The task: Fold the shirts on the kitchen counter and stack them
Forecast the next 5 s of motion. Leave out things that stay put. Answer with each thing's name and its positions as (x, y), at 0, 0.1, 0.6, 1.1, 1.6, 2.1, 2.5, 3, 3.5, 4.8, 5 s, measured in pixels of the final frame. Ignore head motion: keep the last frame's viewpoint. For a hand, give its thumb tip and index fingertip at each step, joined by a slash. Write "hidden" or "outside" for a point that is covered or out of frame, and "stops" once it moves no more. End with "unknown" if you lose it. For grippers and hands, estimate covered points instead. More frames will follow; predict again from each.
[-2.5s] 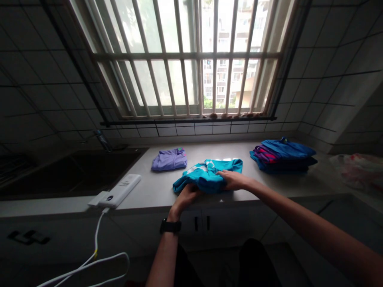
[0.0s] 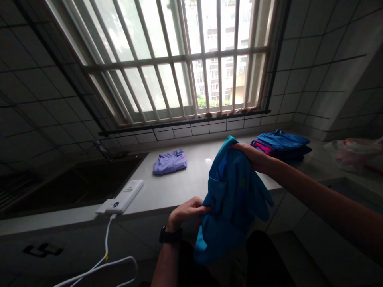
turquoise T-shirt with white print: (230, 199) (223, 204) (222, 188) (219, 188) (219, 190) (216, 191) (215, 190) (217, 189) (217, 192) (211, 194) (211, 193)
left hand: (209, 206)/(200, 217) (190, 182)/(186, 195) (191, 164)/(189, 157) (176, 188)/(178, 184) (185, 194)/(185, 191) (170, 174)/(174, 169) (203, 173)/(200, 166) stops
right hand: (228, 146)/(229, 150) (233, 145)/(233, 144) (229, 161)/(228, 150) (223, 173)/(224, 166) (223, 170)/(225, 163) (223, 170)/(225, 163) (224, 170)/(226, 163) (256, 165)/(255, 165) (260, 166)/(265, 168) (226, 179)/(225, 176) (225, 176)/(222, 174)

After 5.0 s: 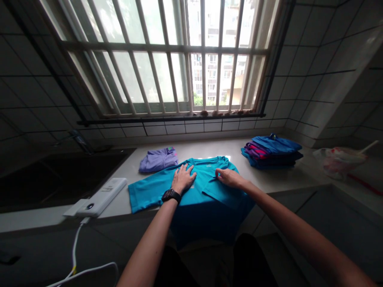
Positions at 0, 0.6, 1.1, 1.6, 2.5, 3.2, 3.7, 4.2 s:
right hand: (217, 178)/(215, 176) (224, 169)/(223, 164) (221, 166)/(220, 161) stops

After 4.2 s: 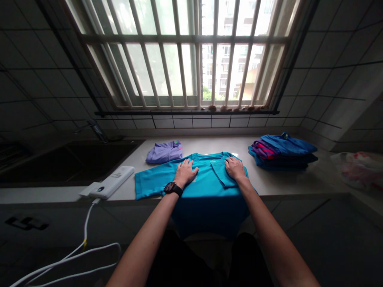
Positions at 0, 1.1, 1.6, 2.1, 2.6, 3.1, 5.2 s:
left hand: (196, 168)/(193, 162) (196, 168)/(193, 162) (196, 168)/(192, 162) (166, 159)/(167, 158) (153, 183)/(153, 170) (179, 149)/(182, 154) (196, 150)/(195, 148)

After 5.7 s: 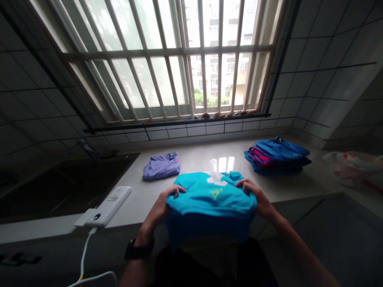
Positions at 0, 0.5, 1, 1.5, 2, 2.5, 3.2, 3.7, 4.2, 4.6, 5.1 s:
turquoise T-shirt with white print: (212, 199) (212, 192) (213, 194) (212, 193) (206, 186) (211, 187) (210, 186) (211, 195) (213, 187) (210, 185) (213, 194)
left hand: (180, 196)/(177, 196) (185, 186)/(189, 184) (168, 211)/(180, 206) (188, 202)/(185, 191) (208, 214)/(200, 211) (189, 206)/(187, 194) (188, 222)/(192, 199) (168, 225)/(183, 210) (196, 193)/(196, 183) (202, 200)/(195, 190) (199, 225)/(204, 202)
right hand: (241, 194)/(246, 195) (234, 180)/(230, 180) (258, 208)/(244, 200) (242, 202)/(239, 189) (231, 169)/(223, 164) (223, 201)/(223, 188) (231, 215)/(222, 198) (249, 216)/(236, 200) (223, 194)/(219, 184) (225, 189)/(217, 180) (233, 210)/(218, 200)

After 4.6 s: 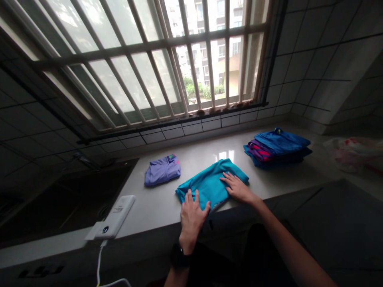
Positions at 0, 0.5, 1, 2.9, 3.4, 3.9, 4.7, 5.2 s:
turquoise T-shirt with white print: (212, 185) (216, 194) (215, 193) (163, 167) (160, 169) (158, 170) stops
left hand: (206, 201)/(198, 191) (206, 225)/(208, 203) (193, 204)/(197, 191) (160, 163)/(155, 156) unknown
right hand: (227, 187)/(219, 179) (237, 207)/(221, 199) (231, 204)/(222, 200) (233, 184)/(229, 180) (233, 184)/(229, 182) (233, 184)/(228, 181) (242, 186)/(237, 181) outside

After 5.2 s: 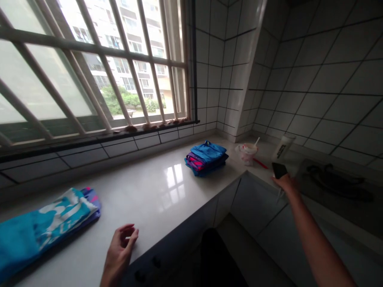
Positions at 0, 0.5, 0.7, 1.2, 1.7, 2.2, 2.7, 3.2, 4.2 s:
smartphone: (280, 171) (279, 165) (253, 174) (182, 209) (176, 216) (178, 217) (179, 216) (182, 217) (196, 217)
left hand: (140, 230)/(132, 228) (140, 229)/(133, 228) (141, 229)/(134, 227) (156, 229)/(158, 223) (169, 223)/(172, 207) (136, 227)/(144, 225) (136, 229)/(143, 228) stops
right hand: (272, 176)/(285, 174) (269, 172)/(283, 168) (244, 185)/(255, 173) (180, 225)/(189, 203) (182, 230)/(184, 207) (182, 235)/(183, 215) (187, 223)/(186, 210) (191, 215)/(186, 209) (205, 205)/(191, 210)

